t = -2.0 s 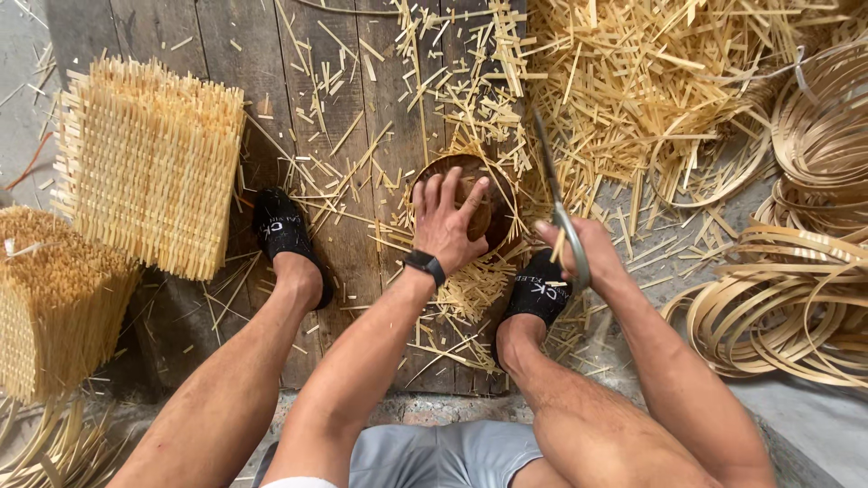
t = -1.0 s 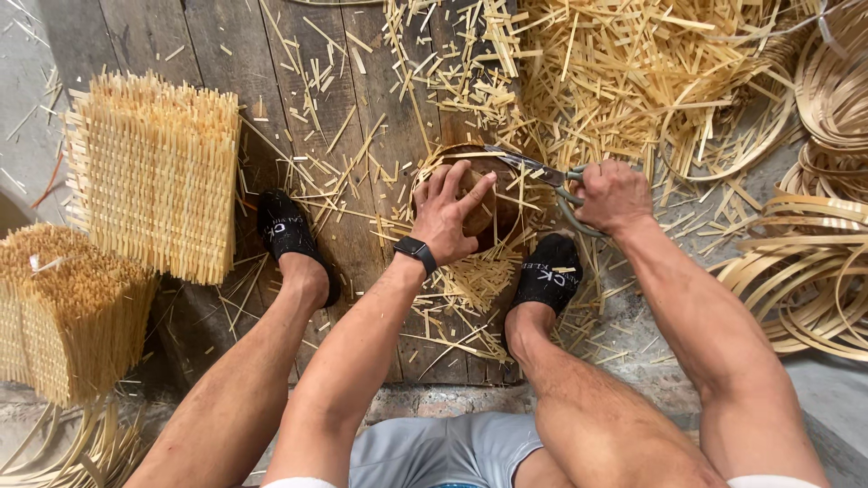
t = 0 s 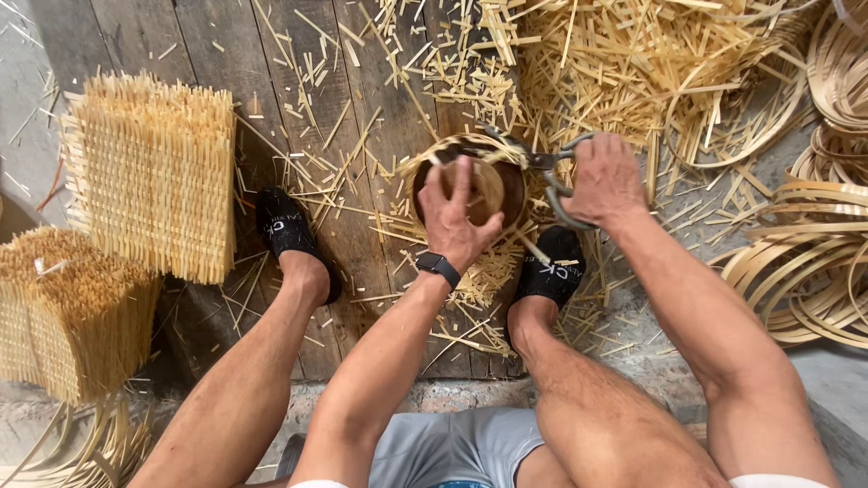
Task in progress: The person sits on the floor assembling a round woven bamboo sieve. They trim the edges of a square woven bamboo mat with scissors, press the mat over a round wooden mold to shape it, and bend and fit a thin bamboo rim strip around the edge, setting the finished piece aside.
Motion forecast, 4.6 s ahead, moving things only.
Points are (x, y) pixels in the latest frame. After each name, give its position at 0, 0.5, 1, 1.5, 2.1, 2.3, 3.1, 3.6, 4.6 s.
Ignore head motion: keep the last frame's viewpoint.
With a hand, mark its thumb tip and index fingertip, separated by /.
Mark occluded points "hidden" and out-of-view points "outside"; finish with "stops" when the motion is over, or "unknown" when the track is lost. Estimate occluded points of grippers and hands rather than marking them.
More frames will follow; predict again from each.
large metal scissors: (544, 161) (540, 162) (544, 165) (548, 164) (536, 160) (542, 164) (537, 161) (603, 119) (603, 119)
round dark wooden mold: (469, 190) (465, 194) (461, 190) (464, 190) (467, 191) (462, 191) (457, 199) (470, 203) (477, 210)
round woven bamboo sieve: (469, 190) (465, 194) (461, 190) (464, 190) (467, 191) (462, 191) (457, 199) (470, 200) (477, 207)
left hand: (499, 221)/(467, 156) (469, 237)/(488, 168) (480, 229)/(468, 153) (490, 231)/(463, 153) (489, 226)/(477, 157) (484, 232)/(483, 164) (440, 247)/(496, 208) (461, 154)/(445, 137) (429, 202)/(422, 198)
right hand: (563, 181)/(592, 167) (572, 185)/(587, 163) (584, 172)/(598, 178) (584, 166)/(599, 167) (570, 178)/(584, 156) (577, 167)/(596, 174) (564, 174)/(590, 173) (555, 183)/(562, 169) (525, 208)/(529, 210)

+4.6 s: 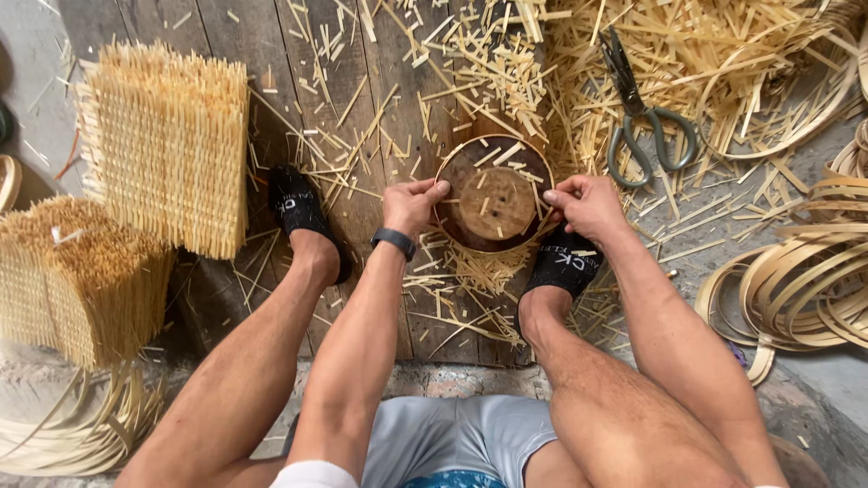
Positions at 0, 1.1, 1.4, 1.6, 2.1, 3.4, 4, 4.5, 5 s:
round dark wooden mold: (494, 195) (511, 156) (499, 182) (497, 178) (552, 178) (367, 192) (367, 192) hidden hidden
round woven bamboo sieve: (494, 192) (501, 139) (507, 155) (514, 146) (424, 56) hidden hidden hidden hidden
square woven bamboo mat: hidden hidden hidden hidden hidden (129, 130) (353, 121) (454, 163) (461, 174)
square woven bamboo mat: hidden hidden hidden hidden hidden hidden (112, 180) (183, 192) (183, 192)
left hand: (444, 185)/(438, 181) (476, 177)/(473, 143) (484, 178)/(481, 143) (491, 180)/(492, 148) (377, 100)/(396, 108) (254, 164)/(169, 126) (425, 192)/(449, 166) (412, 166)/(398, 151) (361, 164)/(330, 146)
right hand: (544, 195)/(548, 197) (503, 176)/(540, 141) (529, 174)/(506, 172) (542, 162)/(509, 163) (664, 185)/(601, 158) (541, 179)/(536, 182) (560, 142)/(534, 133) (517, 165)/(529, 146) (704, 164)/(723, 148)

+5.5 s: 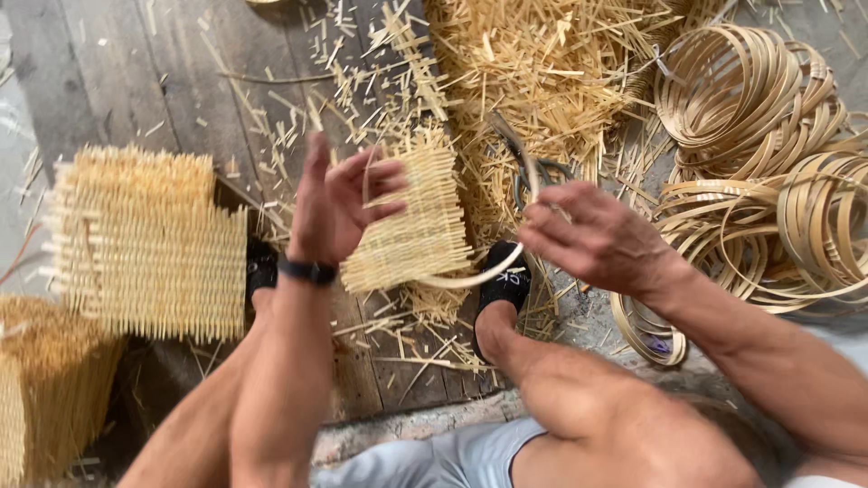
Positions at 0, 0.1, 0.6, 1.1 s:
thin bamboo rim hoop: (454, 203) (449, 227) (475, 267) (457, 257)
left hand: (337, 146)/(379, 157) (359, 150)/(398, 158) (372, 168)/(419, 204) (375, 174)/(400, 206)
right hand: (544, 231)/(533, 226) (548, 248)/(527, 234) (424, 229)/(427, 215) (402, 206)/(410, 187)

